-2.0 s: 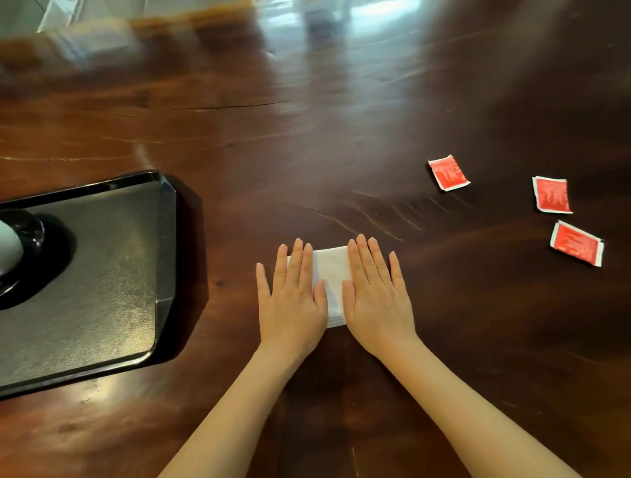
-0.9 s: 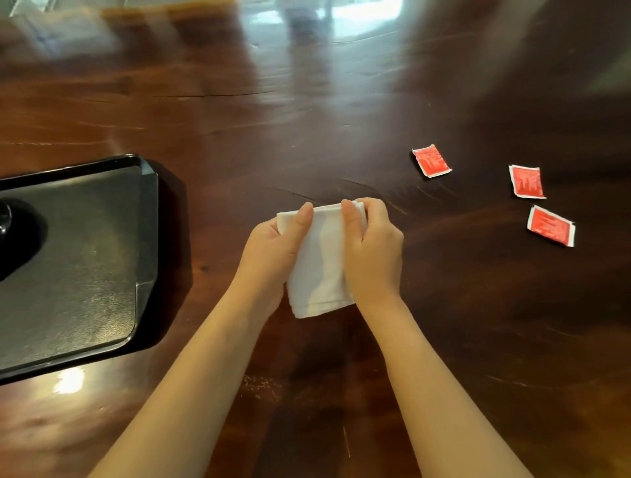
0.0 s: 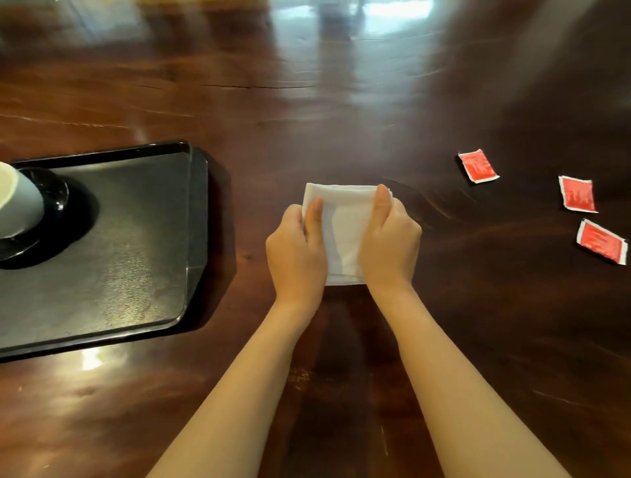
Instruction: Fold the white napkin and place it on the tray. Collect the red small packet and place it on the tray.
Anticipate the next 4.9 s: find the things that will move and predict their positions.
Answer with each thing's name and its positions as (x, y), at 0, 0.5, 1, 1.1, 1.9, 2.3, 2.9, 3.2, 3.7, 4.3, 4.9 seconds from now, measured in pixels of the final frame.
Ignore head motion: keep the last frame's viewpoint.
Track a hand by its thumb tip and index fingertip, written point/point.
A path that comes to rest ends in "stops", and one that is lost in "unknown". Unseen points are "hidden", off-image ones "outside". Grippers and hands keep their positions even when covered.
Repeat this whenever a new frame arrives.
folded white napkin: (344, 234) (188, 234) (120, 204) (118, 207) (141, 209) (148, 211) (141, 208) (135, 208) stops
small red packet: (601, 241) (601, 241) (601, 241) (601, 241) (601, 241) (601, 241) (601, 241) (601, 241) (601, 241) (601, 230) (529, 230)
left hand: (316, 197)/(315, 236) (103, 190)/(118, 241) (49, 201)/(78, 213) (67, 216)/(91, 220) (95, 239)/(70, 216) (95, 243)/(81, 222) (82, 242)/(70, 212) (89, 224)/(97, 203) (331, 225)/(328, 209) (520, 237)/(503, 201) (517, 217)/(505, 192)
right hand: (388, 183)/(366, 206) (215, 160)/(198, 198) (127, 146)/(122, 172) (124, 147)/(119, 176) (137, 235)/(147, 196) (143, 240)/(154, 212) (131, 236)/(140, 196) (161, 219)/(178, 188) (387, 240)/(393, 226) (586, 251)/(598, 224) (530, 232)/(514, 223)

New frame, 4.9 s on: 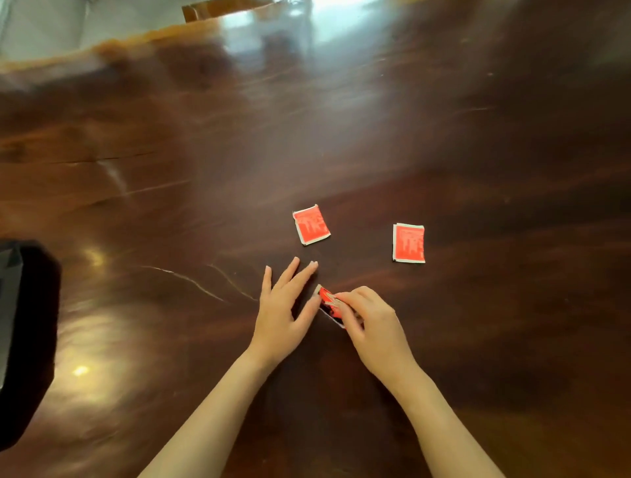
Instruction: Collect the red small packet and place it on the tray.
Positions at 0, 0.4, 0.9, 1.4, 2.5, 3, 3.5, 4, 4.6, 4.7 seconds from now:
small red packet: (330, 305) (257, 283) (227, 292) (219, 300) (222, 310) hidden hidden hidden hidden hidden
small red packet: (311, 225) (311, 225) (295, 236) (267, 292) (254, 297) (55, 351) outside outside hidden hidden
small red packet: (408, 242) (408, 242) (408, 242) (408, 242) (351, 255) (87, 334) outside outside outside outside
left hand: (320, 291)/(319, 260) (263, 276)/(264, 273) (235, 278)/(250, 274) (252, 286)/(257, 273) (239, 292)/(246, 281) (59, 347)/(67, 330) outside outside outside outside
right hand: (337, 303)/(329, 291) (299, 245)/(315, 230) (302, 247)/(304, 251) (275, 268)/(278, 274) (366, 258)/(358, 257) (110, 337)/(102, 327) outside outside outside outside

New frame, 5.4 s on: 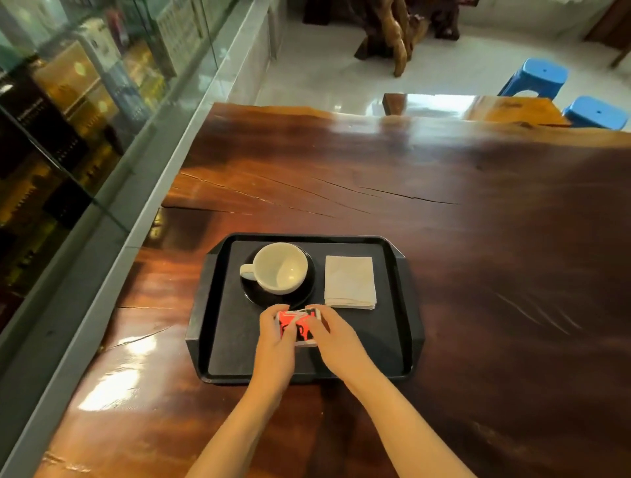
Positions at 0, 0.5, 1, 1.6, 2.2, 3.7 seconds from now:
small red packet: (299, 326) (304, 340) (303, 342) (304, 337) stops
left hand: (292, 317)/(290, 300) (301, 357)/(304, 315) (299, 354)/(296, 320) (296, 350)/(294, 314) (291, 347)/(285, 318) (287, 350)/(291, 321)
right hand: (308, 312)/(304, 305) (308, 331)/(305, 314) (307, 351)/(302, 319) (310, 346)/(310, 317) (312, 343)/(322, 313) (313, 343)/(323, 327)

